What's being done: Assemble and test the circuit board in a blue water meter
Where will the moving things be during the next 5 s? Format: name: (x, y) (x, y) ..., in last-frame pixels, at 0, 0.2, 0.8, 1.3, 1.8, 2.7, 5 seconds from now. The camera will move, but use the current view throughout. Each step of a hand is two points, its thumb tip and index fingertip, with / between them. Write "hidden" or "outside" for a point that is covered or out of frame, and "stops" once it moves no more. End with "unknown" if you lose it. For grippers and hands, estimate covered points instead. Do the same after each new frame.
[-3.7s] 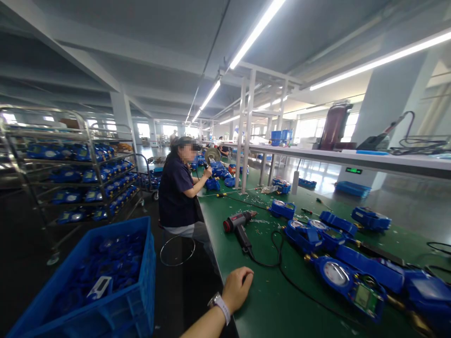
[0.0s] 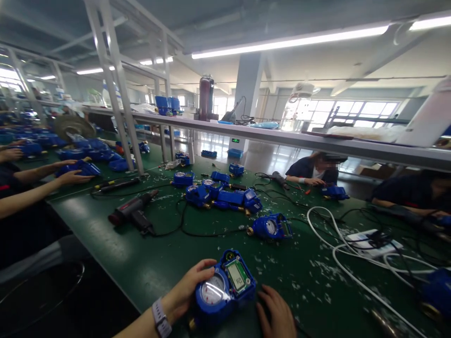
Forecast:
blue water meter with exposed circuit board: (224, 286) (232, 294) (235, 295) (241, 292) stops
left hand: (215, 271)/(217, 263) (223, 278)/(224, 272) (218, 279)/(220, 274) (208, 274)/(210, 268) (215, 301)/(222, 282) (196, 282)/(197, 283) (194, 303)/(193, 304)
right hand: (260, 305)/(257, 294) (258, 309)/(250, 286) (271, 315)/(260, 309) (276, 312)/(266, 312) (275, 314)/(266, 307) (271, 311)/(264, 308) outside

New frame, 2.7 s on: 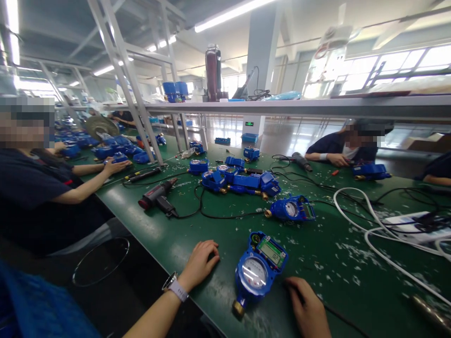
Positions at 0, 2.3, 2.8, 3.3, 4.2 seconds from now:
left hand: (218, 257)/(218, 258) (217, 275)/(216, 275) (217, 276)/(217, 274) (218, 291)/(210, 298) (224, 290)/(224, 290)
right hand: (291, 287)/(285, 284) outside outside unknown

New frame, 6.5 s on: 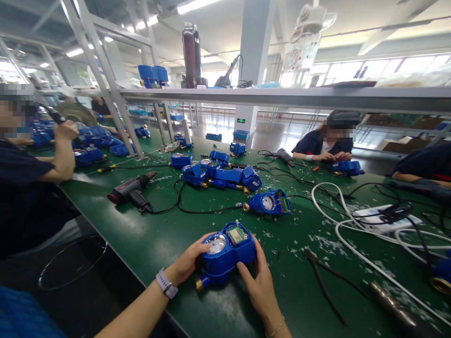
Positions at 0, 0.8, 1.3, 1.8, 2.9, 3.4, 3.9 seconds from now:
blue water meter with exposed circuit board: (227, 253) (240, 270) (247, 277) (235, 265) (229, 279) (225, 288) (225, 269)
left hand: (212, 246)/(220, 236) (229, 286)/(232, 248) (237, 300)/(240, 255) (219, 268)/(229, 246) (235, 323)/(241, 260) (229, 330)/(241, 278) (217, 314)/(227, 265)
right hand: (241, 261)/(253, 238) (264, 252)/(256, 241) (269, 250)/(259, 242) (287, 262)/(262, 241) (247, 274)/(246, 248) (248, 258)/(238, 248) (243, 263)/(244, 248)

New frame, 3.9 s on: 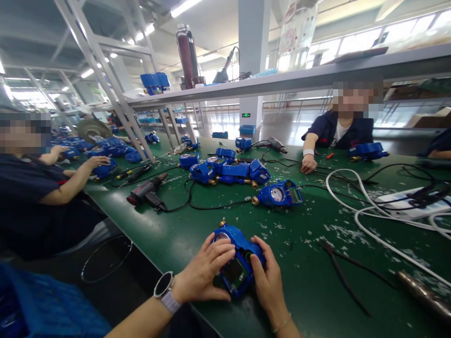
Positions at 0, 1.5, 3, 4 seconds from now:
blue water meter with exposed circuit board: (235, 259) (228, 254) (233, 255) (238, 254)
left hand: (230, 301)/(236, 255) (224, 320)/(226, 258) (232, 295)/(231, 255) (241, 298)/(235, 245)
right hand: (252, 254)/(253, 239) (229, 272)/(235, 246) (254, 260)/(251, 243) (261, 249)/(258, 241)

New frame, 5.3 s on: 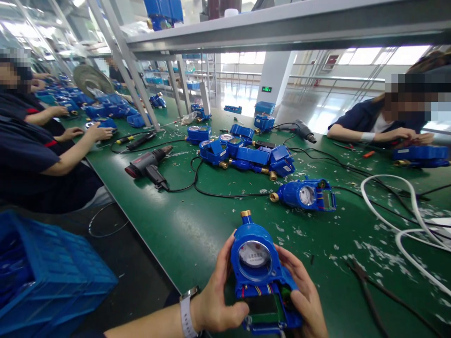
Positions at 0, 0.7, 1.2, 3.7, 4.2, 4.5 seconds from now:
blue water meter with exposed circuit board: (259, 277) (253, 268) (253, 258) hidden (237, 237) (239, 244)
left hand: (247, 311)/(232, 239) (239, 290)/(231, 232) (239, 264)/(233, 229) unknown
right hand: (293, 288)/(278, 249) (285, 287)/(274, 251) (280, 275)/(273, 246) unknown

